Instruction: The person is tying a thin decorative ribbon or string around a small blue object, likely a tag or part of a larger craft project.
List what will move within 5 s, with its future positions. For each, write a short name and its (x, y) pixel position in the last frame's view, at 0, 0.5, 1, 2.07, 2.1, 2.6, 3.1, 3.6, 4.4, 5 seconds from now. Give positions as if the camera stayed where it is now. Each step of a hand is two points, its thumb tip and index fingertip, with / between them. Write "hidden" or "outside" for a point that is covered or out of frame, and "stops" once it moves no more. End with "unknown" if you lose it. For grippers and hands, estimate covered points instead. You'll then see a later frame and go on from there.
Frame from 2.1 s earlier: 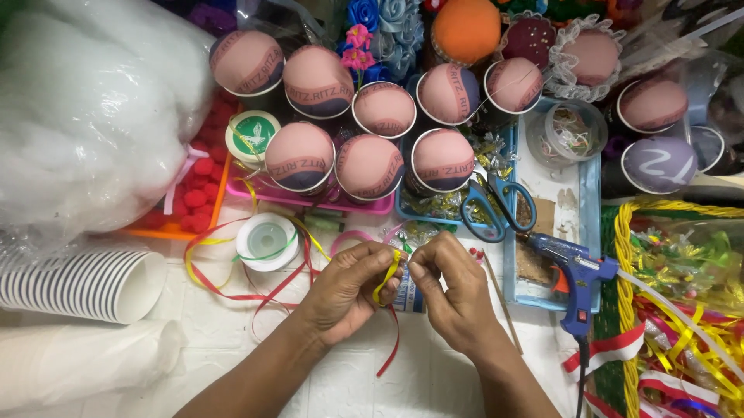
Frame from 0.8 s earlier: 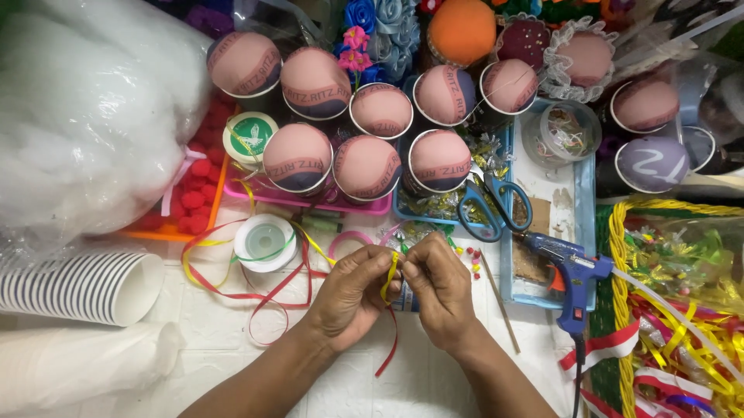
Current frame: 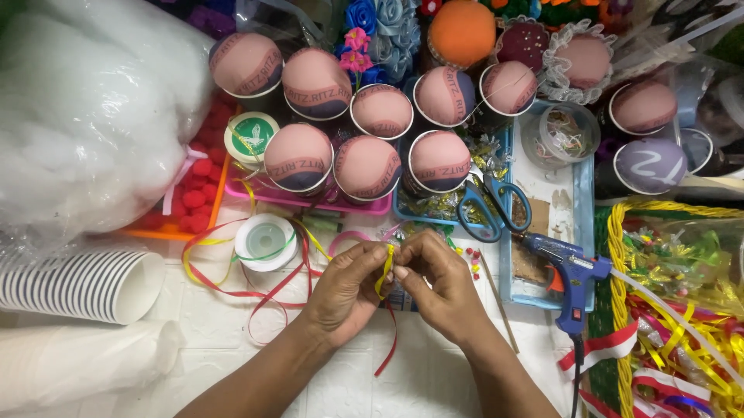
short yellow ribbon: (386, 266) (387, 270) (388, 268) (395, 267) (395, 267) (395, 279) (396, 269) (386, 267) (383, 260) (390, 266)
sewing needle with thread: hidden hidden hidden hidden hidden hidden (419, 262) (499, 247) (492, 238) (406, 253)
left hand: (385, 249)/(389, 251) (385, 255)/(394, 257) (384, 253)/(392, 254) (391, 256)/(393, 263) (391, 257)/(394, 262) (401, 261)/(405, 262) (399, 256)/(404, 254) (392, 247)/(396, 245) (383, 243)/(391, 244) (389, 247)/(396, 248)
right hand: (398, 267)/(401, 265) (399, 268)/(404, 276) (396, 266)/(401, 270) (405, 260)/(410, 243) (405, 260)/(409, 241) (405, 254)/(404, 258) (448, 258)/(442, 265) (517, 256)/(513, 256) (512, 242)/(506, 235) (417, 262)/(411, 260)

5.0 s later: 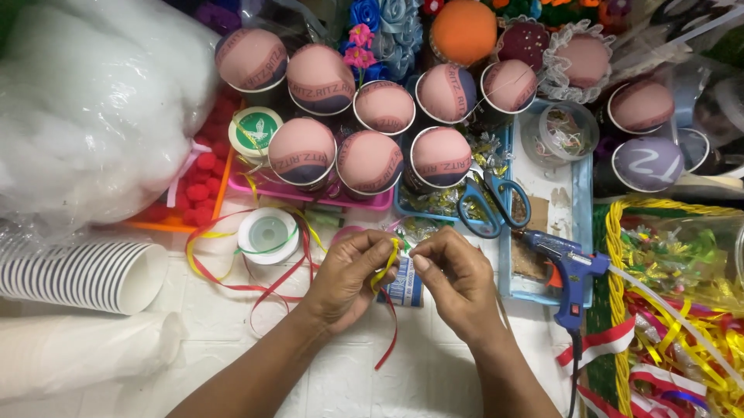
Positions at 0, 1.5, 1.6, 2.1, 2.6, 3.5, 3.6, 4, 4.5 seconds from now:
short yellow ribbon: (391, 260) (399, 269) (400, 270) (393, 275) (396, 274) (396, 274) (395, 275) (400, 274) (403, 264)
left hand: (390, 241)/(397, 243) (405, 259)/(410, 255) (405, 255)/(412, 254) (403, 255)/(409, 258) (406, 253)/(410, 256) (404, 256)/(404, 266) (405, 253)/(406, 262) (402, 257)/(403, 262) (402, 261)/(405, 258)

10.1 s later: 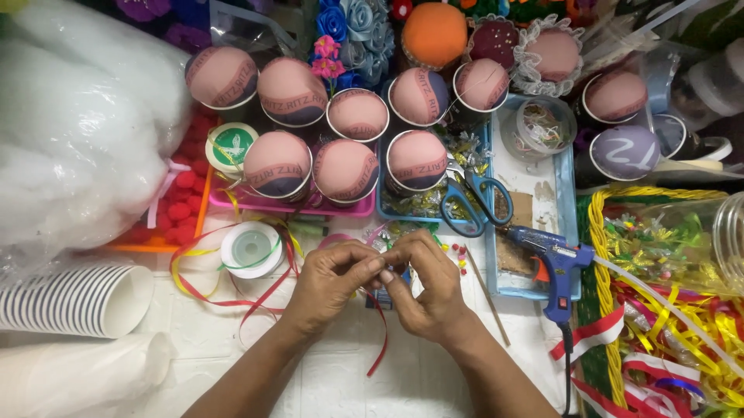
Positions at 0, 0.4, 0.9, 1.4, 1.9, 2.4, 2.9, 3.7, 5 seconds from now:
sewing needle with thread: hidden (388, 244) (382, 264) (385, 263) (398, 266) (384, 270) (385, 265) (385, 264) (384, 251)
left hand: (381, 261)/(384, 263) (373, 258)/(383, 262) (363, 258)/(369, 271) (359, 255)/(370, 265) (369, 263)/(376, 273) (371, 266)/(381, 272) (372, 262)/(375, 275) (374, 262)/(373, 274) (370, 249)/(378, 255)
right hand: (386, 267)/(380, 260) (412, 257)/(393, 241) (393, 272)/(400, 262) (397, 266)/(389, 268) (410, 265)/(408, 273) (401, 264)/(393, 264) (404, 265)/(390, 257) (402, 265)/(388, 257) (396, 255)/(381, 250)

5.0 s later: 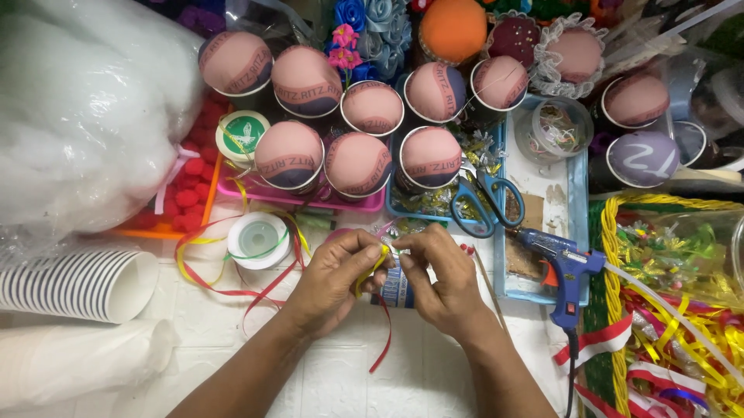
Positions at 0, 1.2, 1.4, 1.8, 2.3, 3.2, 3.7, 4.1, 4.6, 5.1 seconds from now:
short yellow ribbon: (375, 262) (386, 269) (386, 269) hidden hidden (370, 237) (370, 238) (371, 249) (378, 252) (384, 253)
sewing needle with thread: (394, 248) (398, 260) hidden hidden hidden hidden hidden (414, 245) (390, 260) (390, 260)
left hand: (379, 246)/(387, 252) (388, 256)/(391, 263) (388, 257)/(393, 264) (386, 256)/(391, 264) (395, 258)/(400, 265) (365, 233)/(373, 245) (366, 235)/(375, 247) (368, 237)/(378, 243) (375, 247)/(383, 249) (380, 250)/(387, 253)
right hand: (407, 253)/(391, 248) (409, 259)/(404, 252) (406, 257)/(402, 243) (391, 257)/(381, 261) (394, 272)/(386, 283) (371, 367)/(372, 383) (371, 375)/(372, 375) (431, 247)/(429, 246) (401, 266)/(401, 274) (399, 266)/(398, 274)

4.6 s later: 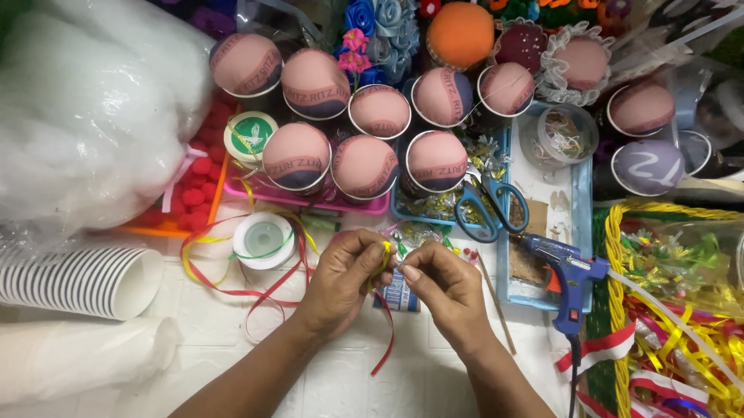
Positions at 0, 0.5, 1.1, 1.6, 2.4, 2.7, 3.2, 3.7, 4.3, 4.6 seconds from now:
short yellow ribbon: (384, 254) (390, 255) (391, 255) (392, 254) (390, 253) (389, 251) (393, 255) (400, 262) (399, 268) (399, 268)
sewing needle with thread: (395, 262) (395, 262) (397, 262) (398, 261) (396, 260) (401, 257) (410, 252) (419, 248) (493, 225) (537, 221)
left hand: (381, 249)/(388, 252) (385, 252)/(392, 255) (386, 253)/(392, 255) (386, 254)/(393, 258) (386, 255)/(391, 261) (383, 255)/(387, 256) (383, 255)/(389, 261) (395, 262)/(399, 263) stops
right hand: (407, 269)/(406, 276) (404, 268)/(403, 276) (404, 269)/(404, 276) (405, 269)/(405, 276) (400, 267)/(401, 275) (400, 268)/(402, 277) (400, 260)/(398, 262) (427, 245)/(407, 237) (510, 225)/(501, 231) (553, 224)/(544, 230)

